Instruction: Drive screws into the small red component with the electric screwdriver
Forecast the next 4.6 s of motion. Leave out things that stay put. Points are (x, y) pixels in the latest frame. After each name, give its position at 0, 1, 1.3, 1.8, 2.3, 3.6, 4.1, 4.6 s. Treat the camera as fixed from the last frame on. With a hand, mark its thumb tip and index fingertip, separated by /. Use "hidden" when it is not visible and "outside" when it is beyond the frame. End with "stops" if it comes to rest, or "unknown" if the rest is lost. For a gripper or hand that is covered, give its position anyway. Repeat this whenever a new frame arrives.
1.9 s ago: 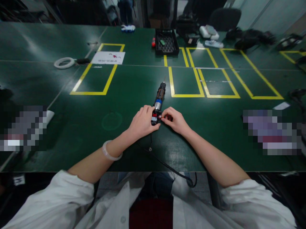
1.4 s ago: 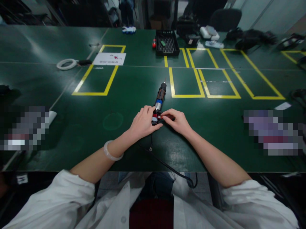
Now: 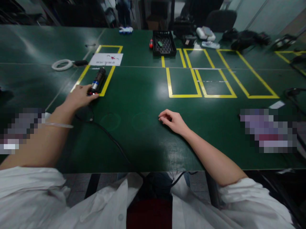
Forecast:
small red component: hidden (89, 90) (112, 92) (159, 118) stops

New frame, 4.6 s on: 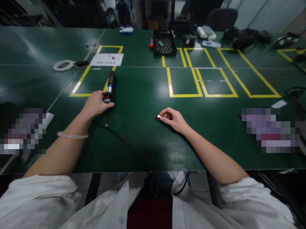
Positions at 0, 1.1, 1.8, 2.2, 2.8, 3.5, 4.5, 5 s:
black corded electric screwdriver: hidden (162, 104) (166, 101) (145, 96) (100, 81) (98, 81) stops
small red component: (159, 116) (160, 118) (159, 116) (139, 110) (96, 93) (91, 90) (159, 117) (159, 117)

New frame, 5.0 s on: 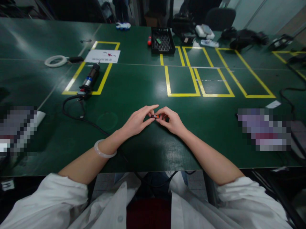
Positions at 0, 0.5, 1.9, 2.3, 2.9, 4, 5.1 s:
black corded electric screwdriver: (90, 79) (90, 79) (89, 79) (104, 84) (152, 102) (159, 101) (95, 79)
small red component: (156, 116) (157, 117) (156, 117) (156, 116) (157, 116) (155, 117) (93, 92)
left hand: (154, 119)/(158, 107) (156, 119)/(155, 117) (95, 95)/(84, 88) (112, 102)/(102, 93) (151, 123)/(148, 110) (155, 119)/(152, 105) (97, 96)/(89, 83)

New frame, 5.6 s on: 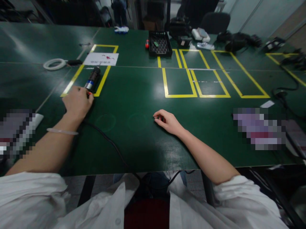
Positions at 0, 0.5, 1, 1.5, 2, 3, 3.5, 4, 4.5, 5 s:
black corded electric screwdriver: (92, 81) (89, 82) (89, 82) (89, 82) (89, 82) (89, 82) (89, 82) (112, 90) (137, 99) (152, 105)
small red component: (88, 93) (113, 93) (152, 119) stops
left hand: (94, 96)/(87, 92) (113, 93)/(113, 91) (153, 120)/(156, 111) (150, 121)/(154, 110) (151, 121)/(153, 117) (152, 121)/(152, 119) (106, 94)/(93, 81) unknown

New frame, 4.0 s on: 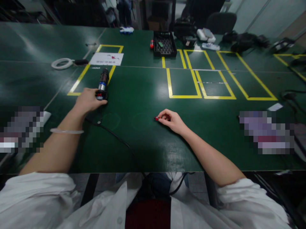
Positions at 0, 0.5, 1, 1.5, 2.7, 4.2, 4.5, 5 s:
black corded electric screwdriver: (120, 90) (145, 99) (160, 105) (160, 104) hidden (94, 82) stops

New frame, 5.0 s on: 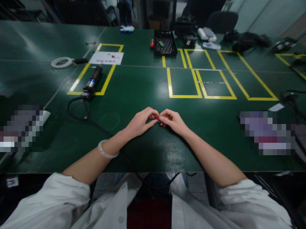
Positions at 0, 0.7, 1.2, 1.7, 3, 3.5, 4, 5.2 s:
black corded electric screwdriver: (93, 81) (93, 81) (93, 81) (93, 80) (158, 105) (158, 104) (156, 102) (85, 80)
small red component: (158, 118) (158, 117) (157, 119) (157, 119) (159, 119) (158, 119) (152, 118) (81, 92)
left hand: (157, 120)/(158, 117) (156, 119)/(157, 115) (134, 103)/(132, 95) (93, 99)/(87, 88) (155, 124)/(154, 111) (158, 122)/(154, 111) (153, 120)/(152, 105) (87, 92)/(78, 89)

